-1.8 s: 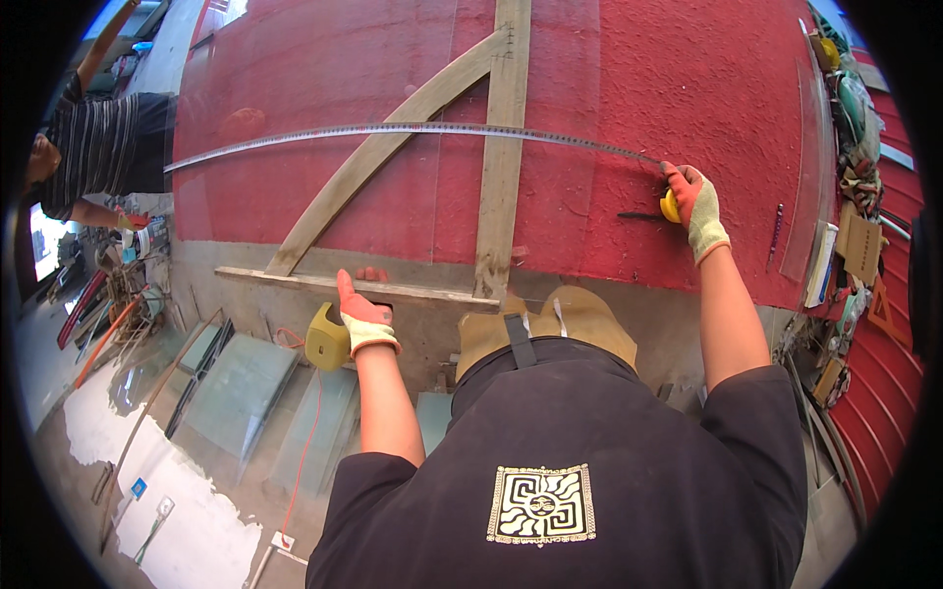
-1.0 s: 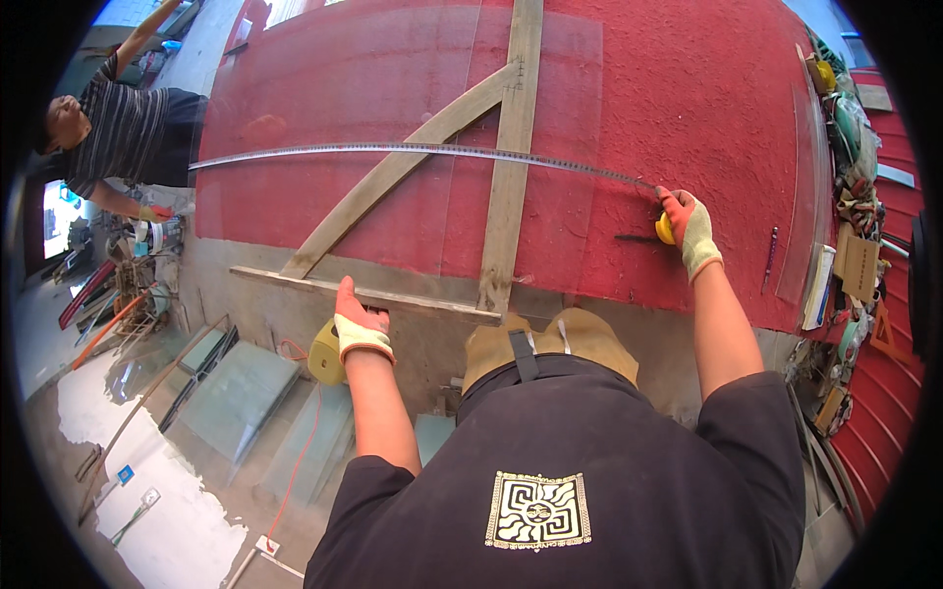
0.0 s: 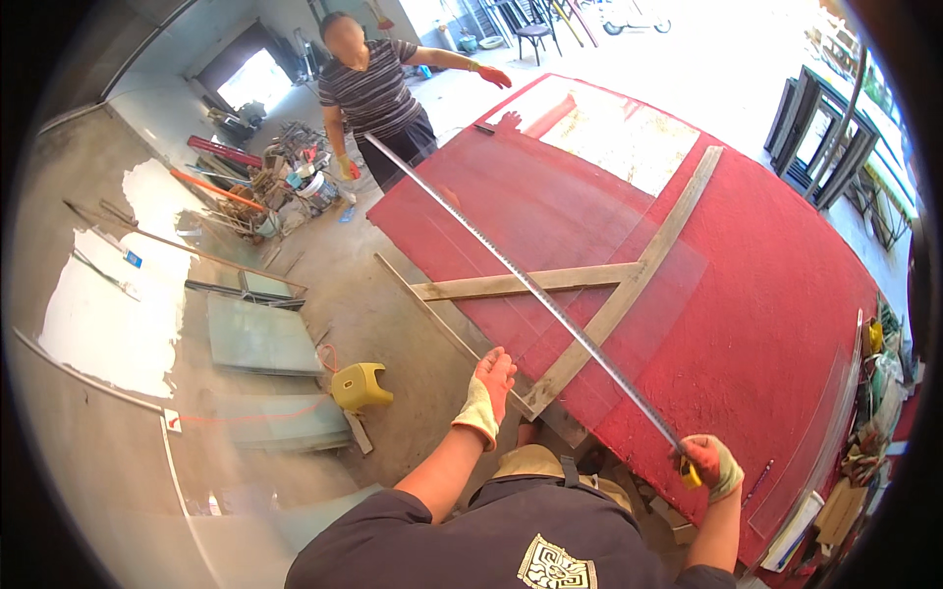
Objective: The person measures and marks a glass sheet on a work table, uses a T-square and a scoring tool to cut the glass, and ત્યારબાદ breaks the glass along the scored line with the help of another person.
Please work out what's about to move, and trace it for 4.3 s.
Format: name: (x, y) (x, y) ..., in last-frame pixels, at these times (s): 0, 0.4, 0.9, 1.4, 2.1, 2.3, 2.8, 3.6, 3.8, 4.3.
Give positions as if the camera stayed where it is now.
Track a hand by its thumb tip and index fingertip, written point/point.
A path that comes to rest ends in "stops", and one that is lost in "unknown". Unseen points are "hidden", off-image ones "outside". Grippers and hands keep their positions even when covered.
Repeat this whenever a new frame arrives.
yellow tape measure: (690, 471) (689, 499) (690, 457) (711, 429) stops
purple glass cutter: (759, 480) (759, 480) (759, 480) (759, 480) (745, 452) (706, 405) (655, 308) (669, 241) (665, 239) (673, 234)
left hand: (505, 358)/(502, 352) (520, 375)/(517, 368) (503, 378)/(504, 367) (529, 361)/(529, 350) (546, 286)/(547, 270) (564, 279)/(573, 262) (566, 288)/(581, 275) stops
right hand: (684, 445)/(674, 458) (691, 471)/(677, 482) (707, 428)/(707, 429) (756, 461)/(761, 471) (754, 446)/(748, 453) (722, 407)/(709, 405) (677, 320)/(661, 314) (668, 237)/(669, 243) (664, 235)/(665, 239) (671, 232)/(673, 235)

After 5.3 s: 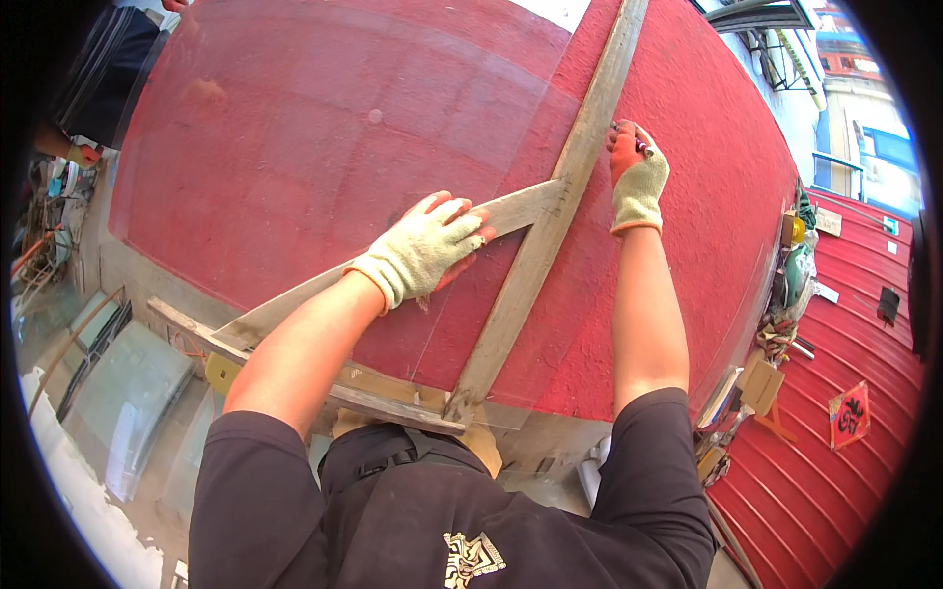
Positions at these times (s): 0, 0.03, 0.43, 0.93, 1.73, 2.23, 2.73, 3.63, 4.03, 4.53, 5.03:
large wooden T-square: (548, 231) (548, 231) (548, 231) (548, 231) (548, 231) (548, 231) (540, 242) (564, 231) (573, 322) (503, 403) (676, 489)
purple glass cutter: (637, 141) (637, 142) (634, 146) (563, 299) (473, 432) (469, 413) (471, 417) (631, 465) (685, 399) (683, 402) (722, 521)
narrow clear glass strip: (575, 280) (575, 280) (575, 280) (575, 280) (575, 280) (557, 297) (563, 293) (710, 368) (741, 334) (727, 324) (727, 324)
left hand: (468, 257)/(491, 232) (467, 257)/(491, 232) (467, 254)/(493, 231) (467, 250)/(492, 228) (470, 234)/(490, 216) (466, 246)/(482, 218) (467, 242)/(472, 203) (484, 276)/(509, 215) (514, 429)/(544, 413) (507, 527)/(486, 487) (610, 526)/(615, 489)
right hand: (626, 126)/(618, 126) (626, 125)/(618, 125) (621, 132)/(614, 133) (558, 284)/(558, 278) (468, 429)/(457, 425) (483, 390)/(468, 399) (481, 393)/(471, 399) (645, 457)/(645, 442) (703, 387)/(697, 380) (694, 395)/(679, 393) (720, 527)/(717, 501)

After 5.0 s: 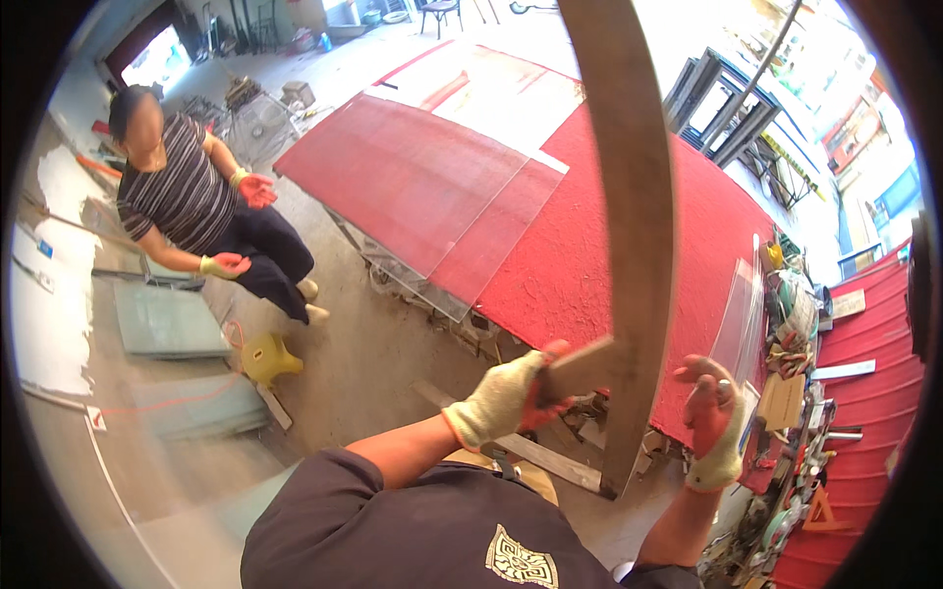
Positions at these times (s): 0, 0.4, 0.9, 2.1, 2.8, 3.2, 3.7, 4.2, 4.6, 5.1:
large wooden T-square: (637, 361) (692, 523) outside outside outside hidden hidden hidden hidden hidden
purple glass cutter: (719, 390) (799, 528) hidden outside outside (674, 479) (653, 404) (650, 406) (680, 357) (705, 361)
left hand: (552, 370)/(560, 347) (614, 502)/(650, 472) (623, 560)/(651, 551) (523, 435)/(520, 419) (543, 455)/(539, 438) (470, 465)/(459, 454) (486, 407)/(478, 399) (561, 349)/(561, 317) (545, 345)/(546, 312) (537, 343)/(541, 310)
right hand: (709, 375)/(694, 360) (863, 433)/(858, 381) (787, 582)/(784, 583) outside outside (664, 470)/(659, 469) (647, 403)/(660, 396) (638, 410)/(657, 399) (663, 359)/(678, 354) (666, 387)/(678, 370)

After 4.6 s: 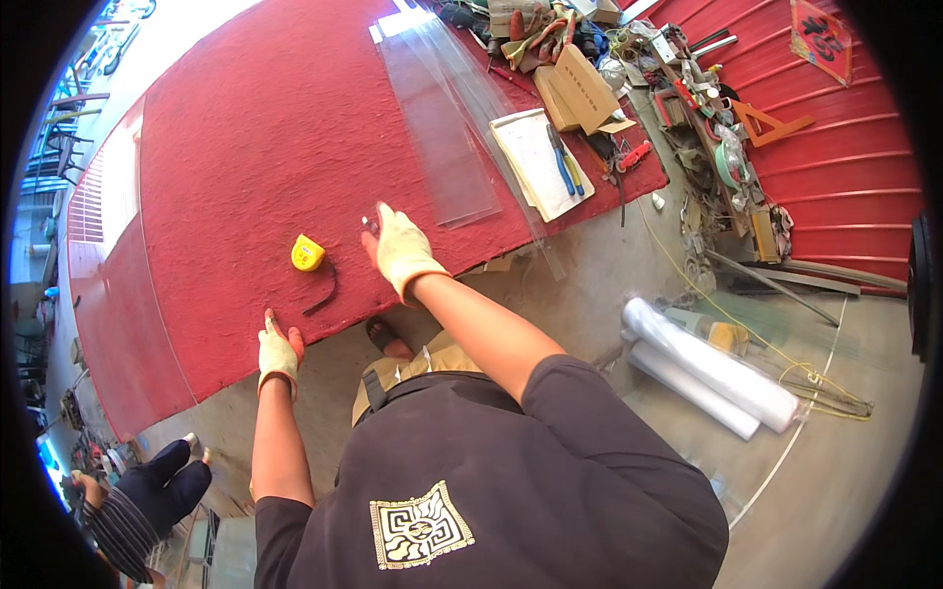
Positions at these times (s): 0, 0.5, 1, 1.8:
yellow tape measure: (306, 253) (306, 253) (306, 253) (372, 297)
purple glass cutter: (370, 227) (395, 202) stops
left hand: (293, 333)/(265, 310) (290, 335)/(262, 312) (296, 276)/(266, 257) (349, 289)/(364, 275)
right hand: (368, 237)/(386, 206) (400, 257)/(395, 228) (465, 278)/(470, 265) (420, 329)/(409, 271)

